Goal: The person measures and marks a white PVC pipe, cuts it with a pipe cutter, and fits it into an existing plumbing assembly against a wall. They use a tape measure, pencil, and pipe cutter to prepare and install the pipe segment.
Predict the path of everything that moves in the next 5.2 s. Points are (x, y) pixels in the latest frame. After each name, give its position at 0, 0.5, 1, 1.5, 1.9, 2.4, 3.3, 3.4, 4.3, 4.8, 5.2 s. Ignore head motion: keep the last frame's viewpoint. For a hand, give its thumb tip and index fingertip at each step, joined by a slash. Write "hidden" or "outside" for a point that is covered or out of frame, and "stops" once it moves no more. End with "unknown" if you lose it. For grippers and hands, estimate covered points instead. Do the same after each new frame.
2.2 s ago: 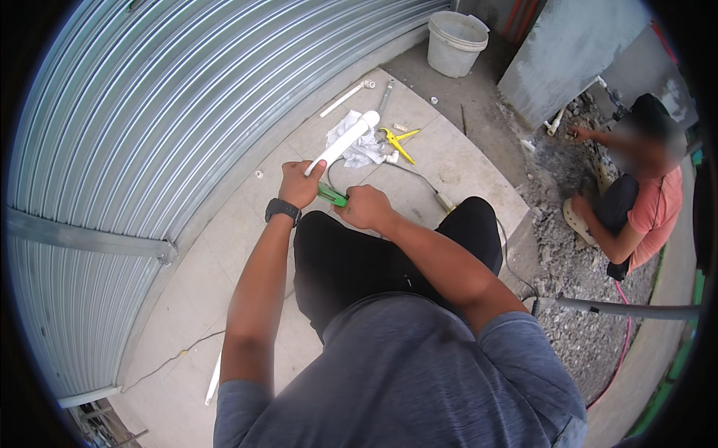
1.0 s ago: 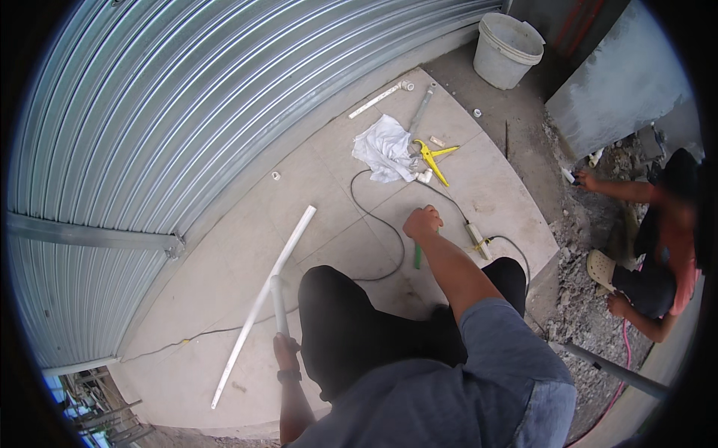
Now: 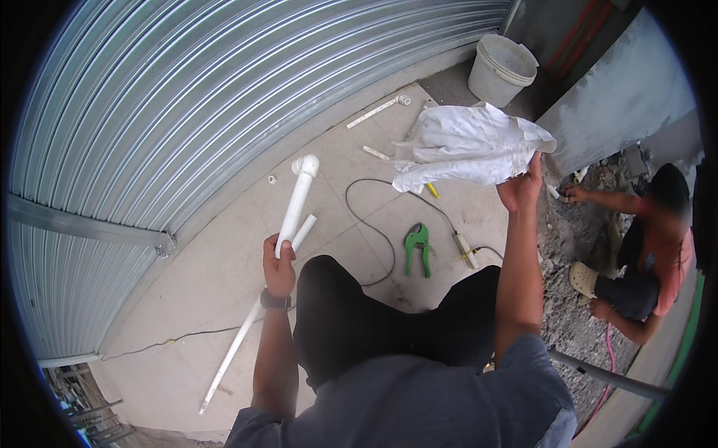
white PVC pipe with elbow fitting: (296, 203) (348, 164) (368, 174) (354, 166) (340, 170) (327, 208) (302, 227) (300, 230) (457, 265) (448, 248) (404, 217)
white cloth rag: (471, 146) (399, 228) (409, 196) (408, 223) (393, 248) (415, 234) (381, 214) (388, 195) (377, 224) stops
left hand: (287, 243)/(284, 238) (359, 196)/(378, 192) (391, 197)/(405, 192) (385, 185)/(396, 189) (362, 195)/(366, 198) (341, 258)/(342, 262) (286, 265)/(322, 289) (285, 268)/(323, 287) (371, 250)/(377, 248) (390, 276)/(396, 277) (372, 256)/(376, 258)
right hand: (538, 150)/(515, 132) (393, 230)/(383, 218) (417, 207)/(404, 219) (404, 242)/(409, 215) (410, 222)/(396, 224) (425, 206)/(415, 207) (395, 192)/(390, 189) (392, 197)/(391, 195) (498, 257)/(483, 242) (518, 230)/(509, 192) (619, 264)/(629, 230)

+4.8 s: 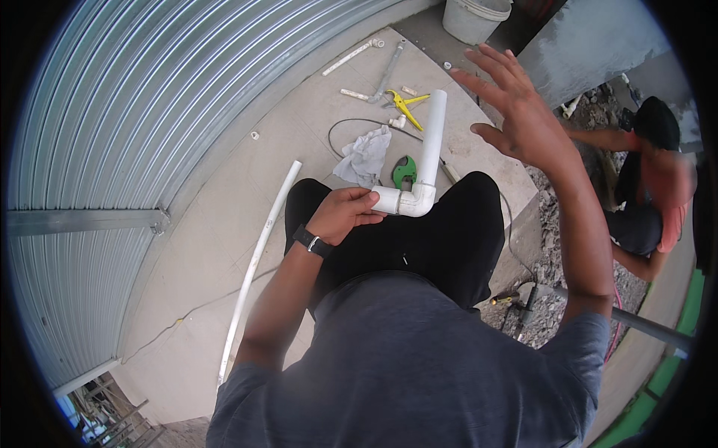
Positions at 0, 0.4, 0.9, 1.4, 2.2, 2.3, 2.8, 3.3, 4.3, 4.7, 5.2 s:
white PVC pipe with elbow fitting: (430, 160) (381, 135) (378, 130) (367, 130) (396, 140) (395, 140) (396, 140) (399, 142) (402, 146) (411, 144) (407, 123)
yellow pencil: hidden hidden hidden hidden (424, 198) (423, 197) (422, 196) (428, 198) (430, 204) (455, 191) (443, 170)
left hand: (374, 193)/(381, 197) (353, 177)/(360, 182) (347, 176)/(355, 181) (332, 181)/(344, 187) (359, 189)/(373, 196) (360, 189)/(374, 196) (362, 190)/(374, 195) (365, 191)/(377, 196) (369, 197)/(380, 200) (365, 195)/(376, 199) (353, 177)/(365, 182)
right hand: (494, 121)/(474, 76) (615, 163)/(617, 124) (603, 160)/(602, 136) (644, 83)/(644, 64) (392, 194)/(390, 190) (393, 194)/(391, 191) (393, 194)/(391, 190) (396, 196)/(394, 192) (399, 203)/(397, 198) (414, 184)/(409, 180) (410, 160)/(407, 171)

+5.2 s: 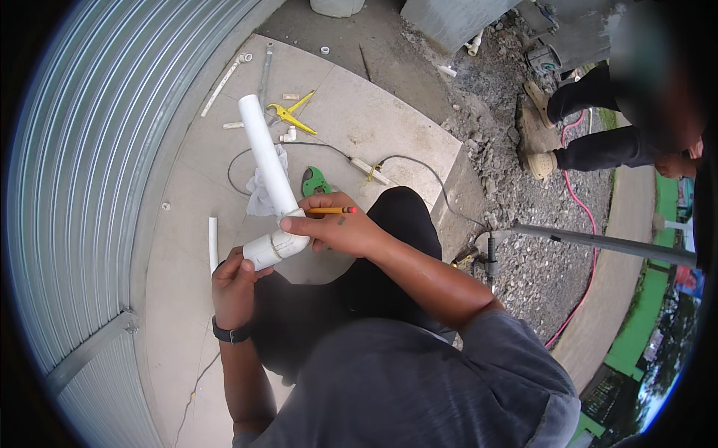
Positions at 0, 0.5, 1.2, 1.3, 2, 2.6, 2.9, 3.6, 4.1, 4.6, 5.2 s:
white PVC pipe with elbow fitting: (273, 174) (489, 217) (585, 159) (583, 148) (573, 73) (483, 66) (474, 70) (488, 69) (488, 68) (482, 69) (471, 68)
yellow pencil: (328, 211) (514, 251) hidden hidden hidden (478, 74) (471, 79) (485, 80) (485, 81) (479, 82) (470, 81)
left hand: (245, 257)/(260, 251) (269, 308)/(263, 302) (272, 92)/(290, 57) (279, 52)/(300, 29) outside (459, 56)/(454, 53) (444, 72)/(440, 75) (441, 79)/(436, 83) (441, 79)/(440, 84) (441, 80)/(438, 84) (441, 69)/(437, 73)
right hand: (285, 225)/(293, 223) (480, 239)/(475, 260) (585, 180)/(576, 203) (581, 159)/(574, 183) (567, 67)/(566, 87) (475, 69)/(478, 78) (466, 72)/(470, 82) (481, 73)/(484, 79) (482, 73)/(484, 79) (475, 75)/(478, 81) (464, 73)/(468, 81)

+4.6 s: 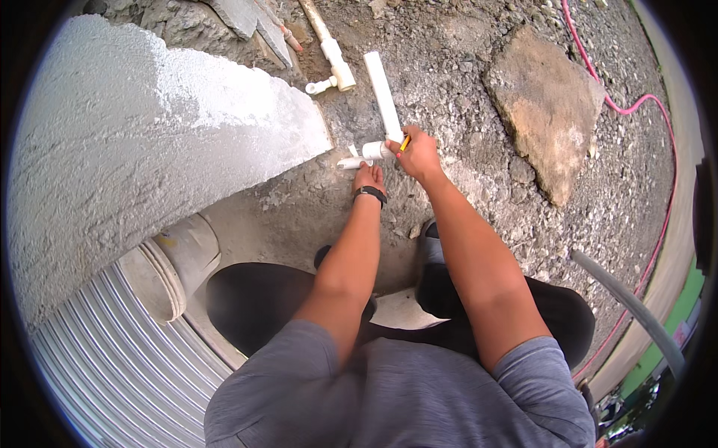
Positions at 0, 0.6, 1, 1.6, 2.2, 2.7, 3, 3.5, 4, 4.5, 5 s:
white PVC pipe with elbow fitting: (387, 109) (373, 117) (380, 120) (372, 121) (373, 119) (374, 118) (374, 115) (378, 107) (365, 120) (369, 128) (366, 126)
yellow pencil: (405, 142) (393, 144) (398, 146) (392, 147) (393, 145) (394, 143) (393, 139) (396, 128) (389, 149) stops
left hand: (361, 163)/(365, 163) (344, 161)/(348, 167) (350, 155)/(358, 162) (354, 160)/(356, 163) (352, 159)/(354, 161) (350, 158)/(353, 159) (338, 158)/(345, 164) (343, 156)/(350, 160) (341, 160)/(346, 162) (343, 167)/(348, 166) (346, 175)/(345, 166)
right hand: (388, 144)/(402, 136) (373, 150)/(390, 139) (380, 153)/(397, 141) (373, 154)/(388, 143) (373, 152)/(390, 143) (374, 150)/(390, 140) (372, 146)/(390, 137) (375, 136)/(393, 126) (369, 157)/(381, 146) (370, 162)/(384, 155) (367, 161)/(382, 152)

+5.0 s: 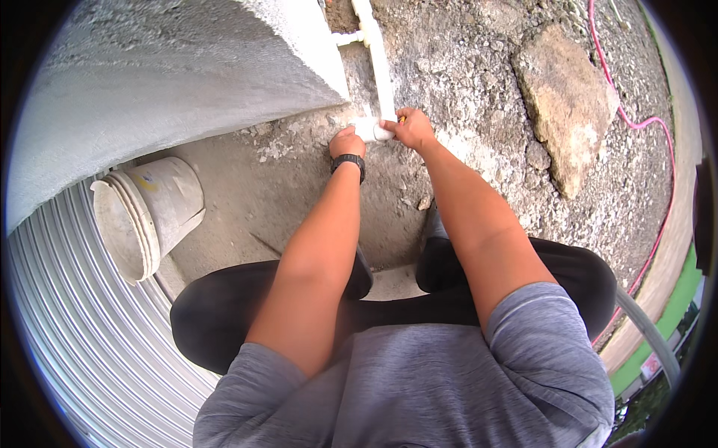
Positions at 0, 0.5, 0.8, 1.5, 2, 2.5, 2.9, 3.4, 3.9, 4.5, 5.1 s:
yellow pencil: (402, 119) (401, 118) (402, 118) (401, 120) (407, 119) (401, 120) (404, 120) (403, 118) (402, 114) (387, 49) (387, 49)
left hand: (354, 137)/(353, 129) (353, 137)/(351, 129) (353, 138)/(351, 129) (353, 138)/(352, 131) (359, 133)/(357, 130) (356, 136)/(355, 141) (358, 130)/(357, 140) (381, 132)/(386, 145) (376, 129)/(383, 126) (373, 132)/(382, 133) (371, 135)/(380, 136)
right hand: (381, 124)/(395, 119) (380, 125)/(394, 119) (381, 124)/(394, 119) (380, 125)/(395, 119) (387, 126)/(400, 119) (384, 126)/(396, 119) (384, 125)/(396, 120) (384, 125)/(395, 120) (382, 119)/(394, 117) (378, 52)/(383, 47) (368, 57)/(373, 50)

